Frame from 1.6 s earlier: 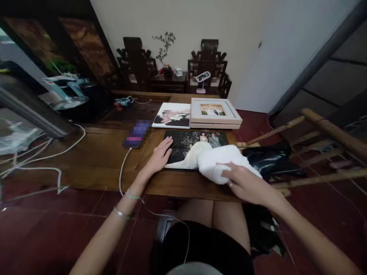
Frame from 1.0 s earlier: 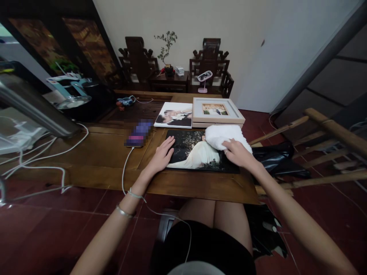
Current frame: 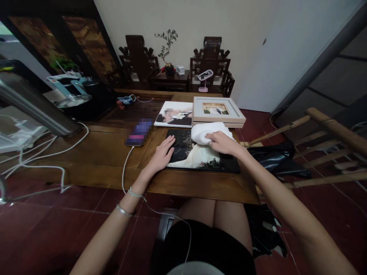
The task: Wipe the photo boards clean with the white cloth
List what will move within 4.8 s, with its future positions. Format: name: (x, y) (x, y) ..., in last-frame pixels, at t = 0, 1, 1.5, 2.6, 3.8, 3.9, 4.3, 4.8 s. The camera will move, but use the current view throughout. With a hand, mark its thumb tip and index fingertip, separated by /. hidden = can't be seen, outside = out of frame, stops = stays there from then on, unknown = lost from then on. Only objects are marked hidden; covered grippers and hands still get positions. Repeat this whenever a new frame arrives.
white folded cloth: (210, 134) (208, 158) (202, 129) (197, 136) (202, 146) (202, 140) (190, 145) (199, 154)
left hand: (174, 147)/(178, 139) (174, 147)/(178, 139) (174, 147)/(177, 139) (174, 147)/(177, 139) (174, 148)/(177, 138) (174, 148)/(177, 139) (167, 141)/(170, 131) (176, 147)/(178, 138)
right hand: (213, 143)/(209, 146) (211, 173)/(203, 177) (202, 132)/(197, 136) (193, 142)/(186, 142) (200, 158)/(193, 159) (195, 150)/(191, 148) (184, 160)/(176, 158) (199, 169)/(196, 171)

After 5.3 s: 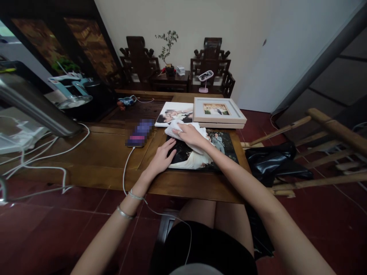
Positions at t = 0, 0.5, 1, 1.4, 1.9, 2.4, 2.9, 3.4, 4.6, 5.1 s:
white folded cloth: (185, 131) (204, 133) (225, 161) (222, 147) (222, 132) (231, 167) (222, 141) (220, 135) (208, 131) (211, 163)
right hand: (173, 130)/(175, 132) (197, 132)/(198, 136) (227, 179)/(221, 182) (220, 153)/(223, 159) (216, 129)/(216, 133) (232, 181)/(231, 187) (218, 144)/(221, 149) (216, 139)/(219, 144) (200, 131)/(202, 136) (203, 181)/(199, 179)

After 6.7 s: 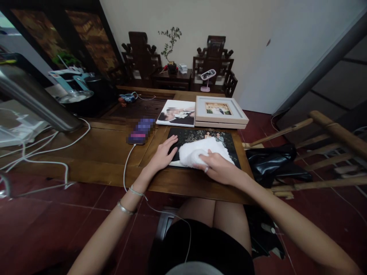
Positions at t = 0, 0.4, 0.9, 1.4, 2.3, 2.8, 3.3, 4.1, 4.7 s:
white folded cloth: (204, 154) (199, 132) (198, 141) (203, 154) (193, 160) (198, 135) (194, 130) (226, 167) (223, 134)
left hand: (178, 148)/(180, 139) (178, 147)/(181, 139) (175, 145)/(178, 137) (175, 146)/(179, 138) (172, 141)/(176, 132) (177, 146)/(179, 139) stops
right hand: (196, 165)/(198, 168) (190, 132)/(192, 137) (186, 149)/(188, 150) (194, 165)/(197, 169) (186, 180)/(188, 182) (189, 132)/(191, 138) (185, 129)/(186, 134) (221, 183)/(225, 190) (219, 130)/(217, 135)

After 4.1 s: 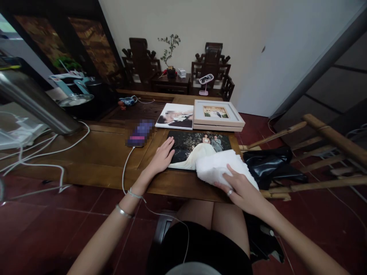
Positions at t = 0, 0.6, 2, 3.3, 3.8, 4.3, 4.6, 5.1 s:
white folded cloth: (223, 169) (220, 137) (218, 135) (207, 134) (204, 164) (201, 139) (198, 132) (197, 162)
right hand: (218, 184)/(222, 191) (216, 133)/(214, 137) (214, 131)/(213, 136) (200, 135)/(202, 141) (193, 179)/(191, 179) (191, 141)/(193, 146) (187, 131)/(188, 134) (184, 180)/(183, 178)

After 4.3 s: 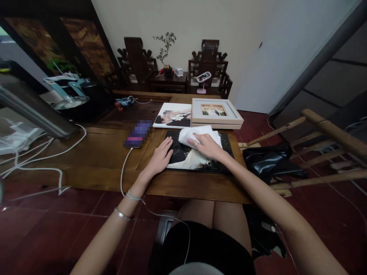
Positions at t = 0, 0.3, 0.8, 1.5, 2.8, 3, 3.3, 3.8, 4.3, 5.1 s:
white folded cloth: (199, 137) (196, 130) (196, 161) (200, 136) (182, 132) (190, 133) (216, 136) (220, 161) (216, 140) (218, 162)
right hand: (189, 140)/(191, 145) (184, 130)/(186, 133) (183, 180)/(182, 178) (187, 138)/(189, 139) (170, 131)/(171, 130) (180, 132)/(180, 134) (211, 133)/(212, 141) (218, 183)/(214, 184) (215, 153)/(206, 150) (224, 187)/(206, 185)

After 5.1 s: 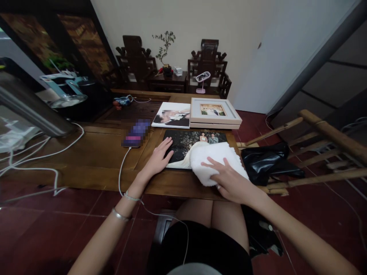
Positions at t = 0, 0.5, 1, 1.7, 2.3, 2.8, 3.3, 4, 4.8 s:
white folded cloth: (217, 162) (211, 131) (217, 149) (205, 141) (201, 156) (196, 146) (193, 136) (196, 152) (192, 163)
right hand: (223, 186)/(205, 184) (213, 141)/(206, 142) (221, 165)/(209, 163) (205, 153)/(195, 152) (197, 175)/(186, 170) (194, 159)/(184, 156) (189, 148)/(180, 144) (195, 168)/(184, 164) (195, 183)/(185, 184)

